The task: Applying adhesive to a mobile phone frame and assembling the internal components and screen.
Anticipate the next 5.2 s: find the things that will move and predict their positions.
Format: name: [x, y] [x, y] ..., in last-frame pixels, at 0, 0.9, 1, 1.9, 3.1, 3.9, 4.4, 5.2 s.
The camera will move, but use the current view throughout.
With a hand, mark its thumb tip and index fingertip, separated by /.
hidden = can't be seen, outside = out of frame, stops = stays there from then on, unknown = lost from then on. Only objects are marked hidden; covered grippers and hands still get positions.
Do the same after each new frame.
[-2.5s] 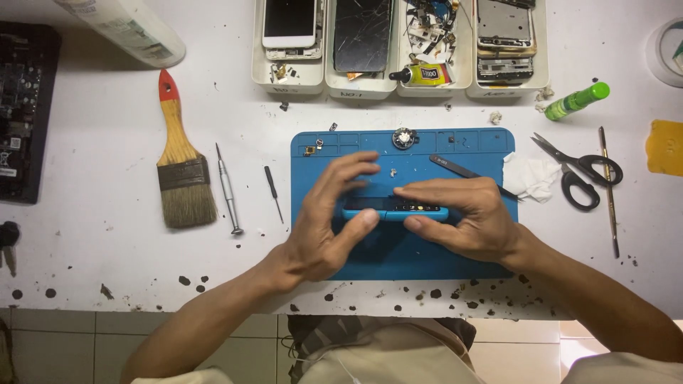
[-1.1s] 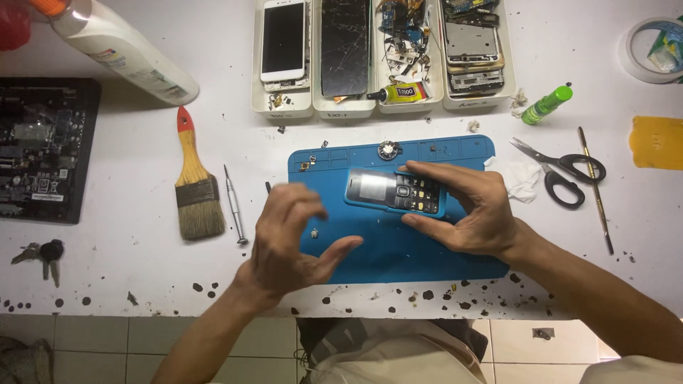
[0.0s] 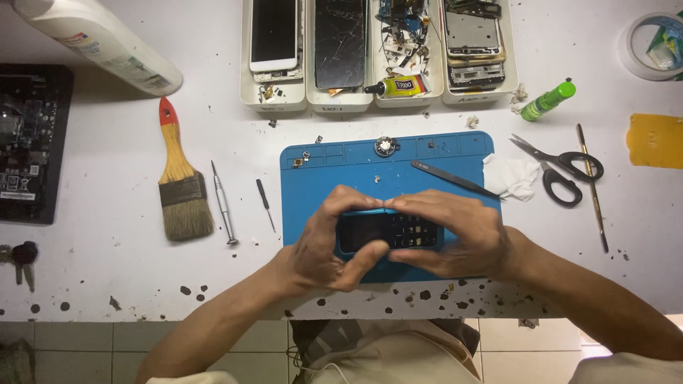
blue keypad mobile phone: [390, 231] [382, 217] [378, 218] [380, 212] [395, 226] [391, 213] [386, 235] [397, 202]
left hand: [382, 248]/[374, 203] [384, 231]/[373, 207] [380, 224]/[369, 208] [379, 216]/[372, 207] [390, 246]/[389, 204] [384, 235]/[365, 188] [384, 252]/[368, 204] [358, 197]/[372, 167]
right hand: [392, 252]/[397, 205] [407, 228]/[396, 201] [405, 238]/[391, 201] [404, 225]/[382, 186] [393, 247]/[396, 203] [393, 233]/[394, 192] [398, 251]/[400, 210] [414, 214]/[414, 200]

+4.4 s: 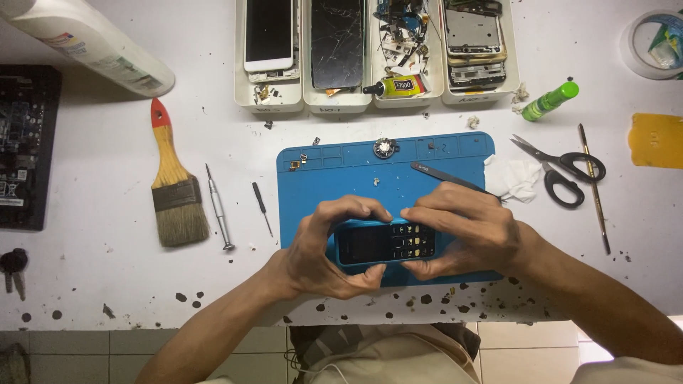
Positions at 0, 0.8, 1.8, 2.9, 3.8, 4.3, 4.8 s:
blue keypad mobile phone: [387, 242] [399, 208] [386, 191] [409, 212] [397, 209] [392, 228] [395, 240]
left hand: [386, 260]/[369, 211] [359, 205]/[372, 172] [398, 212]/[369, 136] [406, 232]/[392, 175] [393, 230]/[387, 195] [384, 246]/[376, 206] [390, 256]/[380, 227]
right hand: [400, 258]/[401, 216] [415, 220]/[416, 206] [403, 254]/[414, 147] [391, 254]/[407, 162] [418, 229]/[419, 182] [409, 246]/[410, 208] [401, 260]/[397, 219]

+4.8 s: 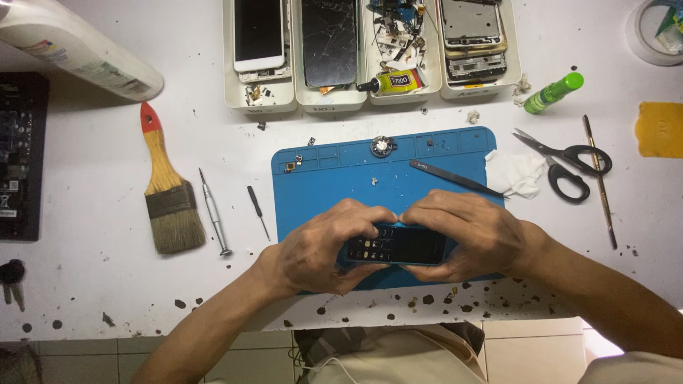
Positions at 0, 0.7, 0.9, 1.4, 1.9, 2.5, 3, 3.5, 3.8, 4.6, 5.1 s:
blue keypad mobile phone: [395, 244] [393, 243] [391, 243] [390, 241] [396, 237] [396, 244] [392, 244] [387, 241] [387, 238] [369, 221] [369, 221]
left hand: [389, 260]/[379, 233] [392, 259]/[393, 224] [392, 262]/[390, 222] [386, 257]/[379, 238] [387, 245]/[392, 227] [395, 256]/[392, 222] [401, 259]/[395, 220] [392, 262]/[386, 224] [393, 258]/[390, 216] [379, 236]/[371, 197] [387, 240]/[370, 202]
right hand: [402, 263]/[396, 222] [403, 262]/[394, 216] [401, 262]/[394, 220] [404, 235]/[391, 221] [414, 239]/[408, 236] [407, 230]/[401, 232] [407, 218]/[400, 222] [401, 266]/[387, 219] [400, 262]/[389, 217] [403, 263]/[388, 209] [412, 259]/[407, 200]

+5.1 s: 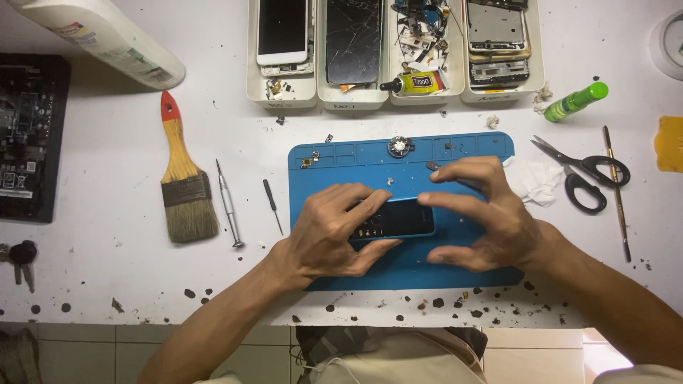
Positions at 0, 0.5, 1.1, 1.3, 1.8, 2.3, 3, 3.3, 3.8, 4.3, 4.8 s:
blue keypad mobile phone: [386, 220] [394, 223] [410, 241] [385, 221] [396, 232] [397, 242] [402, 240] [401, 241] [405, 238] [408, 239] [410, 235]
left hand: [402, 239]/[388, 200] [404, 248]/[399, 196] [417, 261]/[418, 213] [410, 251]/[409, 202] [413, 269]/[419, 201] [399, 261]/[403, 223] [401, 260]/[404, 215] [402, 262]/[398, 217] [402, 262]/[402, 215] [401, 251]/[403, 219] [392, 237]/[397, 210]
right hand: [426, 259]/[425, 200] [420, 272]/[419, 191] [407, 268]/[409, 212] [421, 265]/[424, 177] [402, 260]/[402, 207] [407, 255]/[400, 219] [411, 261]/[405, 216] [411, 265]/[400, 218] [413, 257]/[406, 218] [410, 258]/[407, 219] [406, 251]/[403, 215]

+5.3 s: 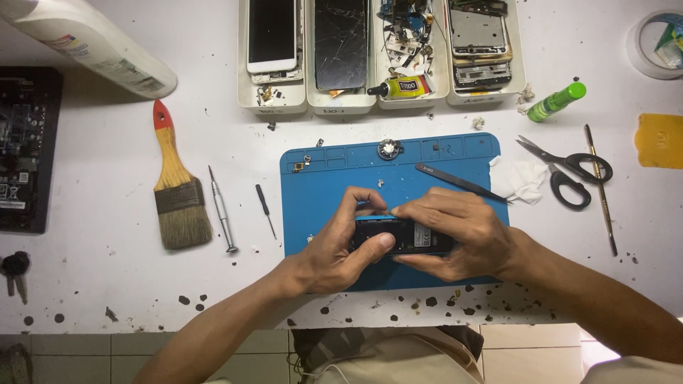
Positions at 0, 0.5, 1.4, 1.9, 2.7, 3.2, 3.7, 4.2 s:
blue keypad mobile phone: [400, 235] [406, 235] [410, 248] [408, 251] [392, 243] [398, 241] [385, 242] [408, 246]
left hand: [385, 236]/[386, 211] [383, 233]/[382, 205] [391, 255]/[394, 227] [394, 258]/[397, 232] [382, 214]/[389, 235] [385, 234]/[395, 236] [374, 198]/[377, 235] [389, 274]/[409, 222]
right hand: [395, 254]/[390, 215] [407, 252]/[397, 213] [409, 262]/[406, 226] [415, 260]/[410, 244] [398, 246]/[392, 245] [404, 244]/[396, 241] [393, 251]/[379, 245] [410, 262]/[406, 225]

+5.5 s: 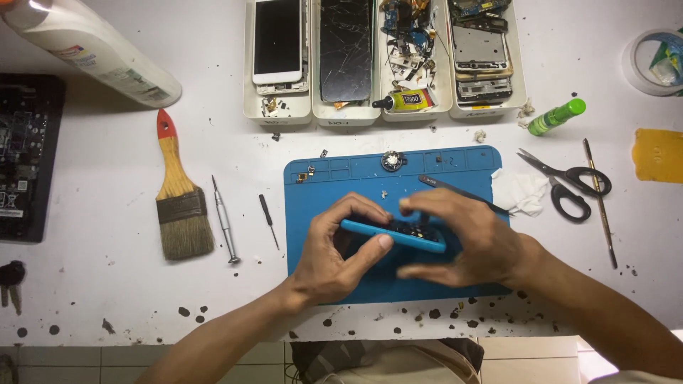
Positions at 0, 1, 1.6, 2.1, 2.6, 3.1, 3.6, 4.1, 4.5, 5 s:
blue keypad mobile phone: [394, 234] [404, 234] [401, 242] [404, 227] [393, 234] [385, 226] [377, 217] [370, 211] [389, 218] [381, 208]
left hand: [388, 238]/[386, 225] [399, 255]/[403, 239] [402, 258]/[414, 248] [388, 246]/[388, 197] [393, 242]/[378, 208] [392, 236]/[373, 206] [380, 224]/[357, 197] [385, 222]/[366, 193] [373, 246]/[380, 190] [386, 234]/[350, 170]
right hand: [402, 268]/[398, 206] [411, 254]/[407, 191] [406, 266]/[401, 195] [410, 253]/[411, 189] [399, 256]/[394, 206] [386, 249]/[389, 183] [410, 227]/[399, 196] [401, 244]/[396, 181] [406, 241]/[409, 196] [402, 241]/[404, 195]

